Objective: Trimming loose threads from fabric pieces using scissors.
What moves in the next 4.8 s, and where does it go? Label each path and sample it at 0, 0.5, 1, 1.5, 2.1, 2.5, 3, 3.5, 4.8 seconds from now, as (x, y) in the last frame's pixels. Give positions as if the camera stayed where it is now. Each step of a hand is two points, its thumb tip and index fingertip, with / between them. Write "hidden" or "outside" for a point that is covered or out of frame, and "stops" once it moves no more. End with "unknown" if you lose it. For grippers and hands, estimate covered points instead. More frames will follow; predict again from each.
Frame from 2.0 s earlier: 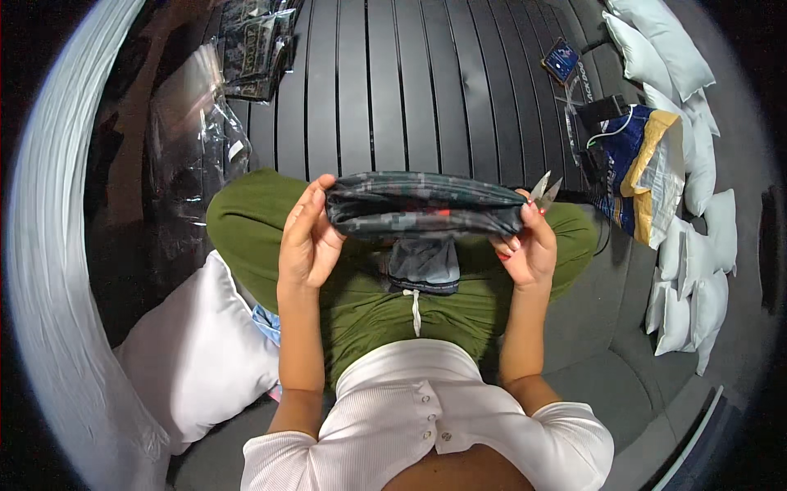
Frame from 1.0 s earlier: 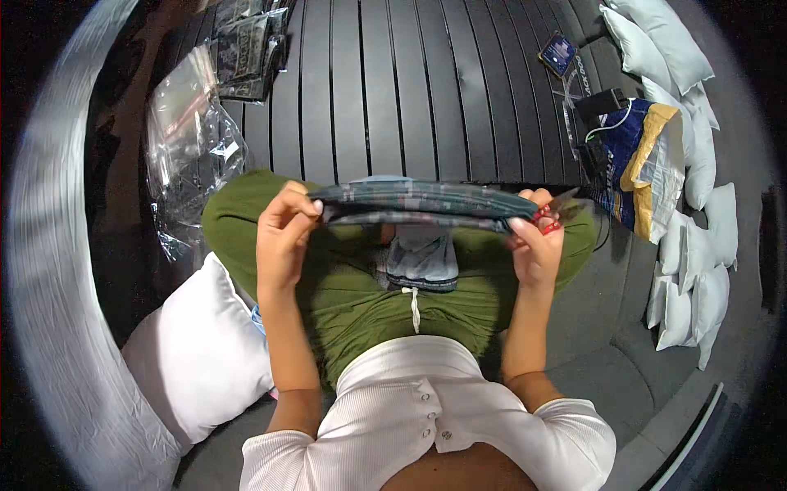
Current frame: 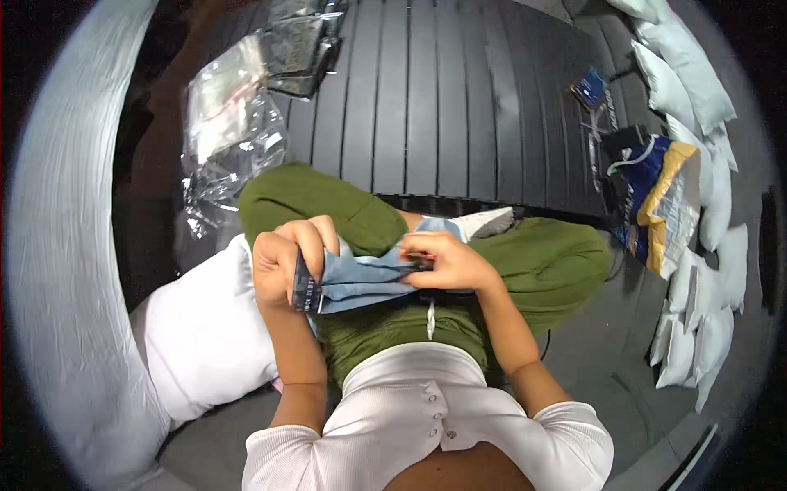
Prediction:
light blue and camouflage fabric tube with black trim: (365, 277) (393, 265) (417, 260) (421, 248) (427, 250) (443, 228) (439, 235) (443, 242) (450, 238)
red-handled thread snips: (416, 258) (520, 258) (526, 260) (517, 243) (502, 228) (474, 262) (473, 262) (488, 232) (474, 259)
left hand: (305, 276)/(293, 293) (303, 297)/(301, 295) (315, 234)/(307, 217) (350, 241)/(321, 174) (365, 240)/(350, 176) (414, 243)/(409, 183) (426, 248)/(429, 200) (435, 252)/(439, 249) (432, 252)/(433, 237)
right hand: (407, 280)/(409, 261) (478, 288)/(495, 269) (488, 274)/(506, 261) (481, 253)/(496, 244) (481, 229)/(492, 223) (437, 258)/(446, 237) (439, 249)/(448, 242) (458, 242)/(458, 244) (464, 269)/(478, 267)

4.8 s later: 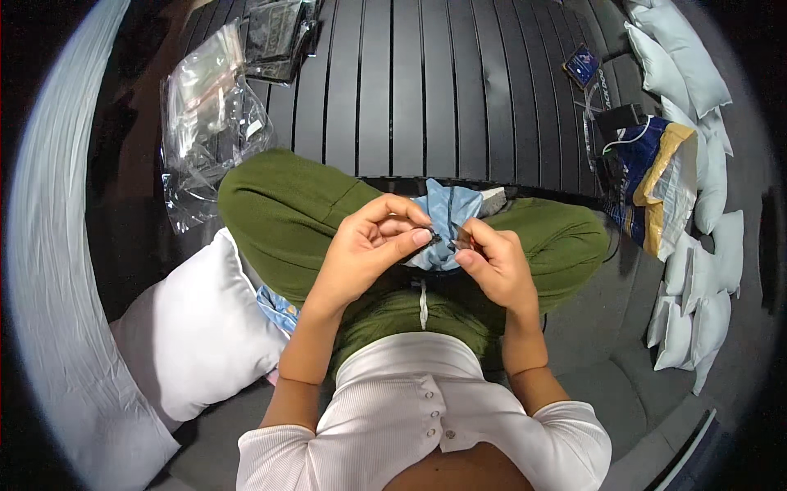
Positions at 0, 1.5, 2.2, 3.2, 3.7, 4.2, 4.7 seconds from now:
light blue and camouflage fabric tube with black trim: (440, 221) (436, 224) (436, 228) (455, 229) (423, 217) (340, 159) (428, 125)
red-handled thread snips: (467, 243) (444, 257) (474, 241) (531, 204) (533, 192) (539, 196) hidden
left hand: (422, 236)/(422, 220) (413, 236)/(412, 237) (413, 230)/(413, 230) (425, 252)/(425, 211) (375, 182)/(382, 180) (135, 129)/(160, 98) (315, 77)/(309, 83)
right hand: (456, 254)/(472, 251) (433, 271)/(467, 264) (450, 264)/(480, 257) (483, 208)/(511, 225) (503, 184)/(513, 192) (510, 221)/(534, 211) (533, 136)/(545, 140)

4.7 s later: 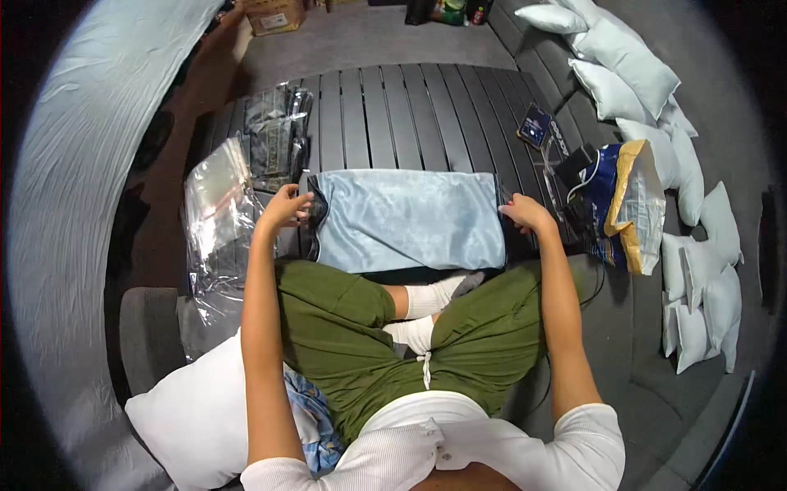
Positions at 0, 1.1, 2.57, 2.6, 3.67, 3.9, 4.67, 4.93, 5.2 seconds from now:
light blue and camouflage fabric tube with black trim: (407, 220) (396, 196) (399, 214) (403, 213) (396, 225) (389, 235) (389, 291) (391, 345) (427, 317)
red-handled thread snips: hidden (501, 194) (510, 199) (514, 193) (479, 273) (483, 296) (532, 334) (519, 347) (474, 350)
left hand: (308, 191)/(303, 194) (303, 208)/(300, 216) (311, 230)/(299, 228) (312, 229)/(300, 225) (417, 297)/(432, 325) (409, 323)/(441, 329) (325, 330)/(338, 306) outside/(334, 469) (445, 375)/(425, 378)
right hand: (499, 206)/(511, 205) (494, 185)/(505, 186) (490, 192)/(508, 187) (493, 182)/(511, 181) (454, 267)/(480, 271) (448, 291)/(478, 299) (485, 341)/(515, 331) (466, 375)/(488, 341) (449, 386)/(453, 347)

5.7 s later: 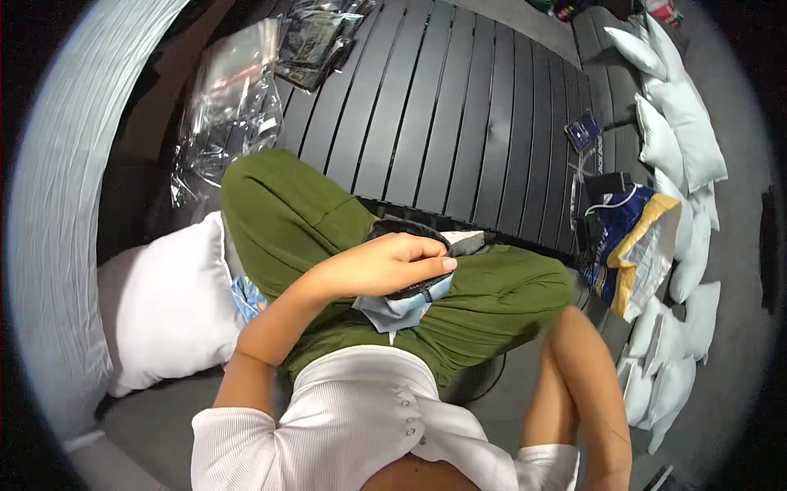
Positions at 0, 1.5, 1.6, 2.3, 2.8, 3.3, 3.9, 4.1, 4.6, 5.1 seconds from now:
light blue and camouflage fabric tube with black trim: (403, 297) (412, 273) (410, 276) (407, 286) (417, 292) (415, 299) (414, 289) (414, 293) (423, 296) (411, 273)
red-handled thread snips: hidden (496, 271) (472, 243) (463, 246) (458, 254) (455, 260) (469, 264) (481, 268) (488, 258) (488, 251)
left hand: (440, 264)/(415, 281) (431, 287)/(439, 273) (428, 290)/(438, 273) (435, 270)/(422, 284) (445, 283)/(408, 298) (443, 290)/(418, 302) (434, 305)/(411, 314) (428, 319)/(421, 317) (418, 323)/(421, 320) (419, 262)/(427, 278)
right hand: outside (491, 279)/(481, 284) (459, 245)/(448, 245) (438, 248)/(444, 249) (432, 263)/(440, 262) (427, 268)/(435, 267) (443, 269)/(450, 271) (455, 274)/(459, 274) (469, 262)/(467, 266) (472, 257)/(483, 229)

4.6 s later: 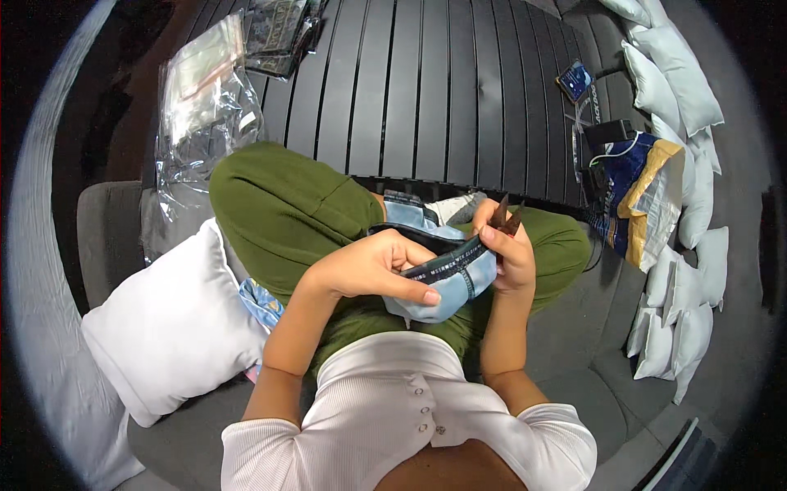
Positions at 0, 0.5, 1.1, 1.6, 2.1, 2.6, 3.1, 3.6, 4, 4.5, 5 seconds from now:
light blue and camouflage fabric tube with black trim: (440, 270) (424, 248) (416, 218) (403, 210) (405, 211) (418, 211) (420, 224) (434, 243) (427, 239) (438, 252) (432, 248)
red-handled thread snips: (503, 222) (502, 215) (459, 241) (462, 230) (464, 229) (478, 228) (486, 262) (508, 261) (499, 270) (513, 266) (498, 279)
left hand: (439, 300)/(441, 296) (432, 235)/(442, 251) (422, 212)/(443, 218) (434, 224)/(447, 208) (437, 228)/(449, 218) (431, 223)/(443, 214) (446, 258)/(451, 249) (421, 286)/(418, 279) (431, 287)/(426, 276) (416, 295)/(412, 285) (426, 295)/(418, 286)
right hand: (484, 229)/(481, 233) (485, 223)/(493, 192) (437, 252)/(457, 254) (441, 239)/(458, 243) (443, 239)/(460, 240) (460, 235)/(471, 242) (455, 258)/(475, 239) (485, 267)/(509, 260) (468, 277)/(497, 268) (485, 281)/(509, 269) (462, 296)/(492, 282)

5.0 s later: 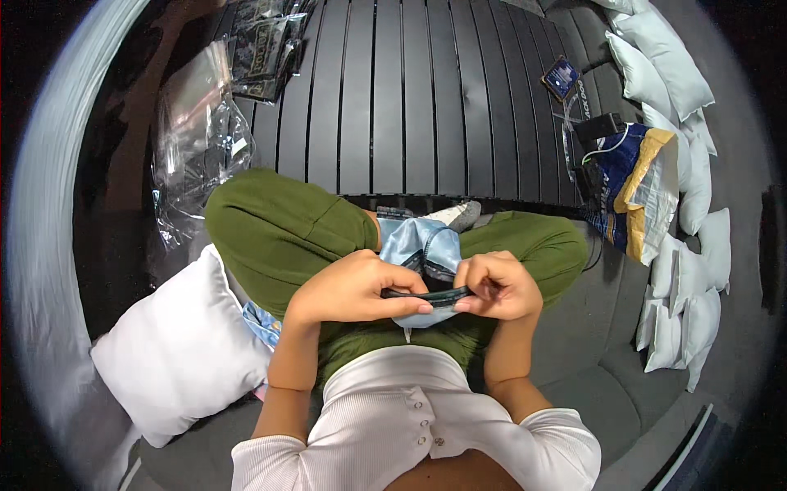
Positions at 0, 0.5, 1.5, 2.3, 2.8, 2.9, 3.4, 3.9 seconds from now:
light blue and camouflage fabric tube with black trim: (424, 264) (442, 273) (435, 249) (421, 235) (433, 262) (416, 258) (430, 259) (436, 252)
red-handled thread snips: (492, 290) (565, 260) (558, 208) (518, 239) (491, 258) (478, 255) (528, 256) (542, 214)
left hand: (420, 310)/(413, 301) (402, 310)/(392, 301) (377, 208)/(378, 220) (426, 281)/(425, 271) (401, 320)/(403, 306) (403, 315)/(405, 301) (408, 293)/(401, 273) (399, 265)/(391, 255)
right hand: (457, 309)/(486, 293) (529, 286)/(546, 270) (531, 223)/(543, 224) (440, 284)/(457, 270) (467, 275)/(488, 263) (450, 277)/(468, 262) (488, 291)/(518, 269) (514, 235)/(530, 233)

